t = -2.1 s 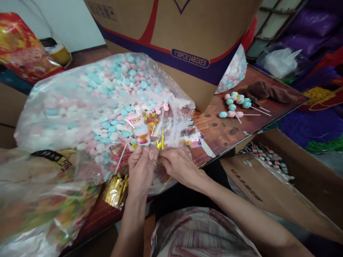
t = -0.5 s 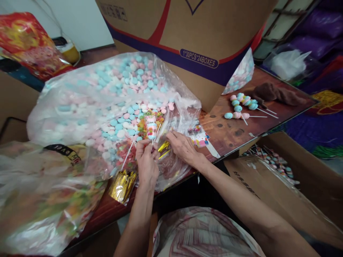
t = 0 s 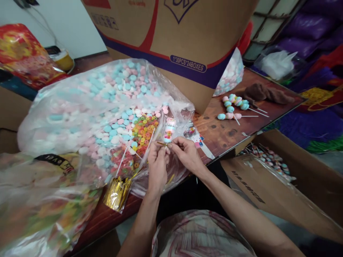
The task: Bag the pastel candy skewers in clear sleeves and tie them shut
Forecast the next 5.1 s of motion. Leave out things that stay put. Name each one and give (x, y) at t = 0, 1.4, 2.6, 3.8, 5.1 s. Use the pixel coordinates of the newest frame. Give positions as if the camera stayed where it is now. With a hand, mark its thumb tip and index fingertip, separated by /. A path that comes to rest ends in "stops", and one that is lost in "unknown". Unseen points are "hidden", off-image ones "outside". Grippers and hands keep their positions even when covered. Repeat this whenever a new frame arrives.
sleeved pastel candy skewer: (169, 131) (189, 129) (225, 138) hidden hidden
gold twist tie: (162, 143) (188, 144) hidden hidden hidden
left hand: (168, 146)/(165, 147) (191, 144)/(186, 146) (214, 143)/(214, 145) (206, 130)/(202, 132) (199, 123)/(190, 127)
right hand: (170, 144)/(174, 151) (195, 144)/(192, 149) (234, 144)/(229, 150) (212, 134)/(210, 135) (231, 115)/(227, 125)

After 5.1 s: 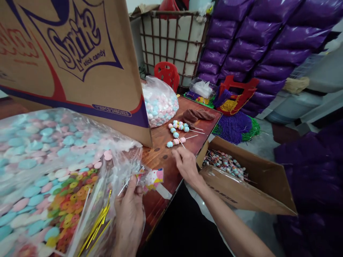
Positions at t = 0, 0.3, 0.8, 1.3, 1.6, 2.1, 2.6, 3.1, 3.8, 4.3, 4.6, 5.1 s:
pink-blue-blue candy skewer: (174, 131) (174, 131) (174, 131) (174, 131) (174, 131) (174, 131) (176, 139) (173, 172) (168, 182) (169, 179) (166, 182) (155, 195)
clear printed candy sleeve: (151, 177) (149, 178) (150, 176) (152, 176) (152, 172) (156, 170) (143, 172) (142, 175) (139, 183) (141, 180) (144, 183) (141, 192)
left hand: (139, 174)/(134, 178) (136, 174)/(134, 177) (139, 176)/(134, 180) (137, 175)/(136, 177) (139, 171)/(140, 175) (141, 171)/(142, 173) (126, 175)/(132, 178) (123, 176)/(128, 181) (115, 183)/(121, 189) (116, 180)/(123, 189) (124, 180)/(130, 186) (113, 181)/(126, 180)
right hand: (173, 149)/(174, 158) (174, 142)/(176, 145) (159, 171)/(165, 180) (165, 168)/(168, 185) (166, 165)/(166, 181) (180, 140)/(183, 142) (194, 151)/(192, 156) (206, 175)/(203, 180) (202, 185)/(200, 190) (196, 182)/(196, 189) (193, 184)/(192, 192) (183, 198)/(184, 206)

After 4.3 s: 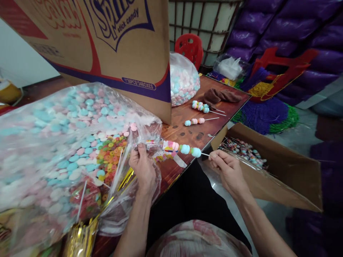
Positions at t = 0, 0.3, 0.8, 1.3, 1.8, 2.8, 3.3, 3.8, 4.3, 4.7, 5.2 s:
pink-blue-blue candy skewer: (185, 149) (182, 151) (172, 160) (171, 159) (168, 165) (167, 154) (164, 153) (163, 153) (137, 161) (86, 178) (98, 169)
clear printed candy sleeve: (161, 146) (163, 148) (160, 155) (159, 153) (160, 158) (166, 151) (164, 151) (164, 151) (145, 155) (94, 174) (105, 165)
left hand: (142, 142)/(146, 150) (148, 142)/(152, 149) (140, 142)/(148, 145) (139, 146)/(148, 148) (151, 143)/(158, 149) (177, 151)/(178, 158) (173, 150)/(173, 153) (174, 158)/(179, 161) (159, 168)/(165, 166) (106, 189)/(108, 198) (109, 179)/(110, 182)
right hand: (210, 153)/(210, 160) (207, 155)/(205, 162) (196, 165)/(196, 171) (192, 169)/(192, 176) (188, 176)/(187, 185) (181, 171)/(181, 179) (178, 175)/(178, 183) (173, 175)/(174, 182) (160, 171)/(165, 183) (127, 189)/(129, 200) (139, 165)/(137, 169)

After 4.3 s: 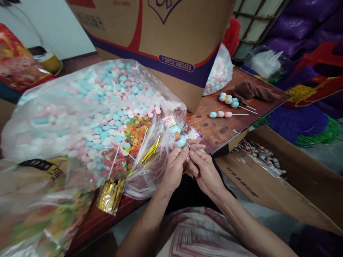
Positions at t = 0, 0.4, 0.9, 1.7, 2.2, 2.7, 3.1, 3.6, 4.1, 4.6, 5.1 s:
pink-blue-blue candy skewer: (175, 132) (130, 138) (137, 134) (164, 129) (168, 130) (176, 130) (179, 129) (185, 123) (223, 132) (273, 128) hidden
clear printed candy sleeve: (175, 132) (130, 138) (137, 134) (164, 129) (168, 130) (176, 130) (179, 129) (185, 122) (223, 132) (273, 128) hidden
gold twist tie: hidden hidden hidden (155, 143) (165, 145) (173, 145) (180, 144) (206, 145) (234, 146) (263, 147) hidden
left hand: (189, 146)/(193, 146) (140, 154)/(140, 162) (141, 147)/(139, 151) (162, 145)/(160, 144) (165, 142)/(161, 149) (172, 142)/(172, 144) (178, 142)/(174, 145) (183, 139)/(182, 140) unknown
right hand: (190, 149)/(191, 161) (152, 160)/(154, 170) (162, 143)/(159, 147) (165, 143)/(167, 150) (171, 144)/(172, 149) (178, 144)/(180, 147) (186, 142)/(180, 144) (188, 142)/(183, 146) (225, 145)/(221, 151) (265, 152)/(258, 154) (224, 139)/(219, 139)

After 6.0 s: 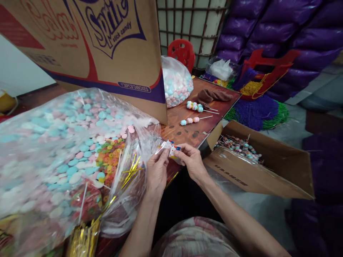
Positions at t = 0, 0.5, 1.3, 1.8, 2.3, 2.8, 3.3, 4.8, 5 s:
blue-pink-pink candy skewer: (190, 121) (190, 121) (190, 121) (191, 135) (190, 143) (188, 148) (183, 148) (158, 143) (157, 146)
clear printed candy sleeve: (168, 148) (166, 147) (163, 141) (162, 140) (164, 142) (170, 145) (172, 146) (159, 144) (157, 146)
left hand: (169, 149)/(165, 148) (163, 146)/(159, 149) (151, 140)/(152, 142) (150, 140)/(152, 141) (153, 140)/(153, 144) (158, 141)/(157, 147) (160, 142)/(159, 144) (173, 149)/(178, 149) (170, 154)/(176, 153)
right hand: (173, 151)/(174, 149) (174, 147)/(181, 156) (202, 118)/(199, 118) (206, 138)/(203, 139) (211, 145)/(206, 148) (204, 149)/(202, 151) (200, 151)/(196, 153) (178, 163)/(181, 171) (172, 162)/(175, 168)

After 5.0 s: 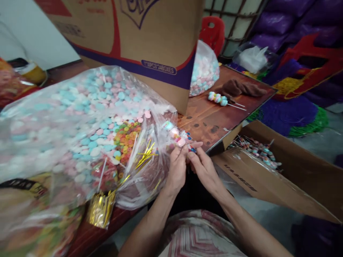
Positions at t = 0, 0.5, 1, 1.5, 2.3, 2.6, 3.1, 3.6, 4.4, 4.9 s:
blue-pink-pink candy skewer: (175, 133) (122, 145) (123, 144) (157, 137) (170, 133) (173, 133) (184, 134) (179, 132) (198, 132) (209, 132)
clear printed candy sleeve: (175, 133) (119, 146) (120, 144) (156, 136) (170, 132) (173, 133) (184, 134) (179, 132) (198, 131) (209, 131)
gold twist tie: hidden hidden (139, 146) (151, 151) (161, 144) (171, 148) (180, 149) (181, 147) (205, 150) (220, 152)
left hand: (189, 144)/(194, 144) (132, 159)/(133, 163) (129, 157)/(128, 161) (152, 151)/(151, 153) (168, 146)/(166, 151) (170, 146)/(167, 150) (178, 147)/(179, 146) (178, 145)/(176, 147) (188, 141)/(195, 152) (223, 150)/(225, 155)
right hand: (189, 152)/(190, 159) (150, 163)/(150, 171) (140, 149)/(137, 153) (157, 153)/(157, 156) (170, 148)/(170, 152) (173, 148)/(175, 151) (180, 147)/(182, 148) (185, 150)/(178, 148) (203, 143)/(202, 149) (231, 160)/(218, 167)

